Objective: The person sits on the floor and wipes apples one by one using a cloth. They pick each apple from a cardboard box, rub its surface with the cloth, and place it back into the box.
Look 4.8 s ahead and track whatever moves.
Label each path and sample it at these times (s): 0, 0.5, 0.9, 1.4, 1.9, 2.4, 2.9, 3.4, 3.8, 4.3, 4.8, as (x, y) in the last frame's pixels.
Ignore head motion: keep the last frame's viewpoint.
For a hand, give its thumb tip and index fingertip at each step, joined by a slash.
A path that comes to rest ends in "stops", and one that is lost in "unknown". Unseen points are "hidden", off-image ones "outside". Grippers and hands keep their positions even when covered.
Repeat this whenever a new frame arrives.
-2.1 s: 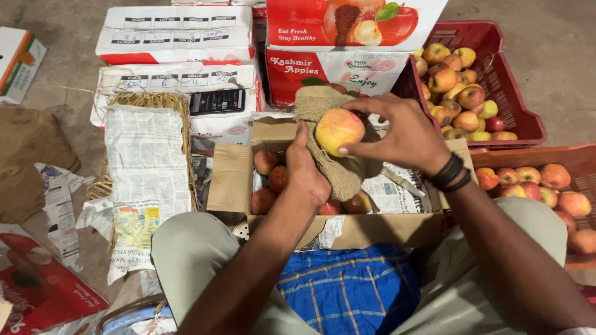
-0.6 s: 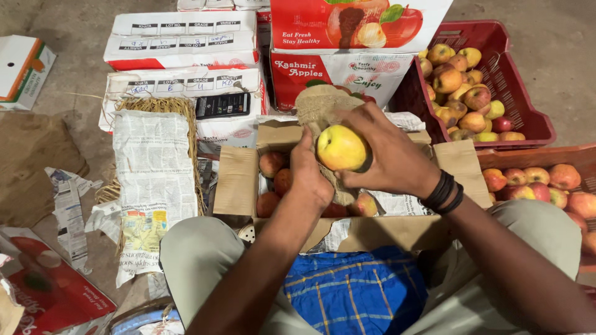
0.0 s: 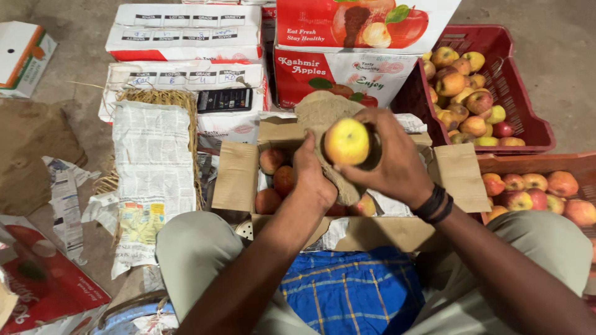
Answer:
tan burlap cloth: (328, 126) (336, 149) (339, 131) (342, 151) (349, 160) (343, 147) (344, 153) (343, 151) (348, 155) (347, 154) (352, 161)
yellow apple with red blush: (346, 142) (354, 141) (361, 152) (363, 134) (361, 131) (364, 116) (358, 119) (357, 119) (362, 122) stops
left hand: (308, 131)/(334, 129) (320, 129)/(341, 131) (326, 126)/(350, 134) (325, 123)/(351, 126) (325, 130)/(344, 130) (318, 119)/(343, 120) (318, 124)/(340, 125) (318, 120)/(349, 122) (324, 125)/(354, 123) (323, 120)/(351, 120) (331, 122)/(360, 124)
right hand: (340, 166)/(359, 117) (346, 166)/(357, 112) (350, 179)/(352, 128) (356, 165)/(361, 106) (357, 163)/(363, 103) (358, 144)/(374, 87) (362, 144)/(371, 86) (360, 146)/(355, 97) (374, 146)/(348, 111) (364, 154)/(350, 107) (355, 149)/(379, 90)

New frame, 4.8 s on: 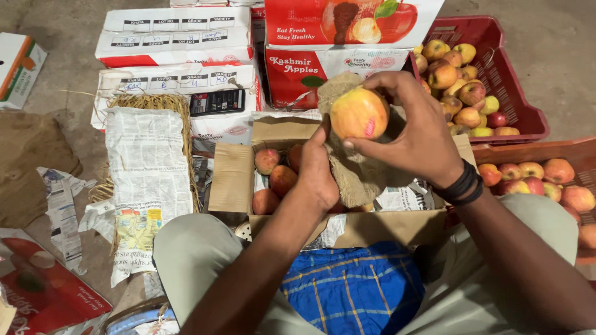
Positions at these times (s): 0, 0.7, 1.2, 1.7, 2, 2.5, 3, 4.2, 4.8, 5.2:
tan burlap cloth: (348, 156) (340, 117) (339, 116) (340, 149) (339, 117) (345, 116) (331, 117) (355, 154) (347, 158) (350, 158)
yellow apple with red blush: (359, 115) (350, 144) (353, 145) (352, 133) (353, 143) (357, 150) (355, 137) (370, 114) (362, 135) (364, 128)
left hand: (326, 118)/(356, 119) (320, 114)/(347, 115) (326, 113)/(354, 117) (324, 112)/(352, 117) (323, 114)/(348, 117) (328, 117)/(354, 121) (320, 111)/(344, 110) (335, 120)/(364, 126) (331, 118)/(355, 121) (331, 114)/(360, 118)
right hand: (349, 143)/(371, 84) (360, 174)/(341, 119) (354, 170)/(349, 117) (353, 162)/(350, 107) (355, 175)/(351, 113) (358, 181)/(356, 124) (352, 169)/(358, 108) (359, 137)/(371, 84) (360, 165)/(353, 107) (364, 167)/(356, 101)

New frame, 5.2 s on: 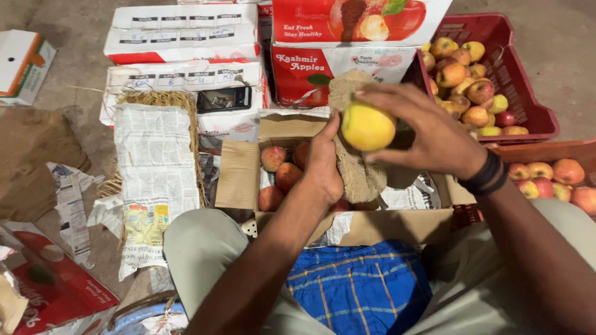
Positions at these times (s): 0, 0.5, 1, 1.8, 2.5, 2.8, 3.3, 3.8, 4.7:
tan burlap cloth: (354, 156) (351, 153) (353, 153) (349, 145) (355, 157) (354, 153) (354, 154) (346, 140) (366, 155)
yellow apple with red blush: (368, 126) (365, 142) (363, 137) (368, 122) (370, 130) (371, 126) (370, 127) (370, 119) (375, 114)
left hand: (335, 112)/(364, 116) (335, 114)/(366, 123) (334, 111)/(360, 114) (332, 108)/(359, 112) (337, 120)/(363, 121) (335, 114)/(361, 114) (334, 117)/(361, 118) (328, 110)/(352, 108) (339, 117)/(369, 122)
right hand: (368, 165)/(361, 98) (371, 184)/(354, 117) (366, 175)/(352, 111) (358, 147)/(363, 97) (363, 166)/(358, 105) (372, 159)/(358, 106) (370, 155)/(362, 101) (369, 144)/(362, 97) (374, 137)/(367, 88)

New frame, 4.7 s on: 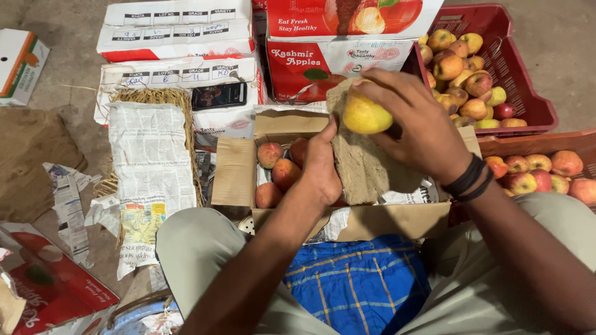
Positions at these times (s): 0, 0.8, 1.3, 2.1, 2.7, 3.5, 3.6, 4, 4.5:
tan burlap cloth: (361, 151) (354, 155) (357, 152) (336, 124) (314, 109) (319, 108) (319, 111) (346, 133) (342, 135)
yellow apple with red blush: (368, 109) (364, 125) (368, 121) (373, 128) hidden hidden hidden hidden hidden
red and yellow-green apple: (361, 197) (361, 197) (361, 197) (361, 197) (361, 197) (342, 182) (344, 156) (368, 112) (341, 116)
left hand: (333, 113)/(364, 117) (330, 115)/(360, 119) (335, 114)/(364, 118) (312, 104)/(341, 105) (272, 98)/(302, 90) (278, 90)/(306, 86) (283, 92)/(309, 90) (320, 113)/(346, 114) (318, 117)/(347, 117)
right hand: (368, 132)/(359, 83) (366, 155)/(357, 98) (360, 142)/(358, 93) (369, 158)/(373, 100) (537, 137)/(542, 126) (350, 187)/(354, 174) (365, 163)/(366, 151) (381, 146)/(371, 84) (361, 127)/(358, 96)

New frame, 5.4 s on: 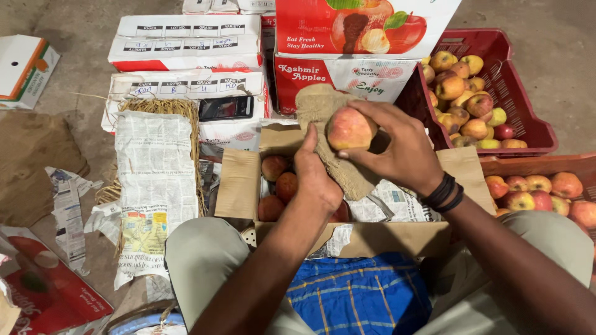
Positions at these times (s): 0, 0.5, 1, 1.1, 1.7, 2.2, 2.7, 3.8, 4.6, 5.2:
tan burlap cloth: (337, 151) (334, 145) (335, 144) (335, 144) (340, 147) (356, 153) (361, 149) (351, 144) (349, 150) (348, 130)
red and yellow-green apple: (350, 130) (339, 134) (349, 129) (351, 133) (368, 134) (385, 132) (393, 110) (383, 122) (390, 146) (400, 162)
left hand: (312, 125)/(343, 124) (308, 122)/(336, 115) (308, 120)/(339, 115) (308, 121)/(339, 113) (314, 121)/(342, 115) (334, 125)/(354, 122) (334, 125)/(361, 129) (326, 124)/(351, 123) (332, 132)/(359, 136) (331, 128)/(358, 136)
right hand: (346, 157)/(355, 105) (347, 157)/(353, 104) (348, 159)/(357, 102) (347, 157)/(357, 100) (349, 153)/(356, 100) (357, 139)/(376, 100) (381, 106)/(392, 83) (352, 140)/(366, 82) (363, 157)/(376, 123) (361, 186)/(358, 133)

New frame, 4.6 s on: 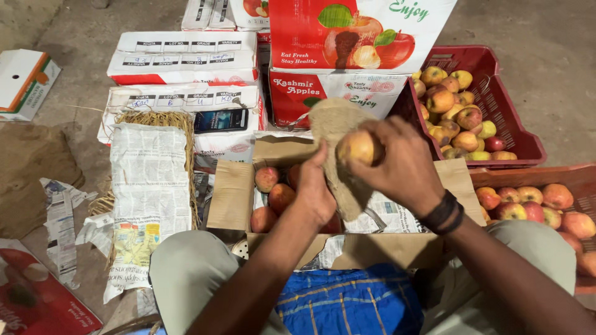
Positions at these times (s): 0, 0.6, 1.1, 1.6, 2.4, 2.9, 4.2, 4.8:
tan burlap cloth: (341, 156) (339, 137) (338, 162) (346, 171) (343, 163) (344, 137) (351, 167) (340, 156)
red and yellow-green apple: (359, 149) (354, 162) (353, 151) (358, 140) (357, 163) (355, 172) (358, 134) (351, 156)
right hand: (353, 163)/(364, 129) (351, 191)/(347, 139) (350, 178)/(345, 124) (352, 170)/(347, 115) (361, 196)/(343, 134) (352, 202)/(334, 146) (350, 169)/(357, 107) (352, 179)/(345, 131)

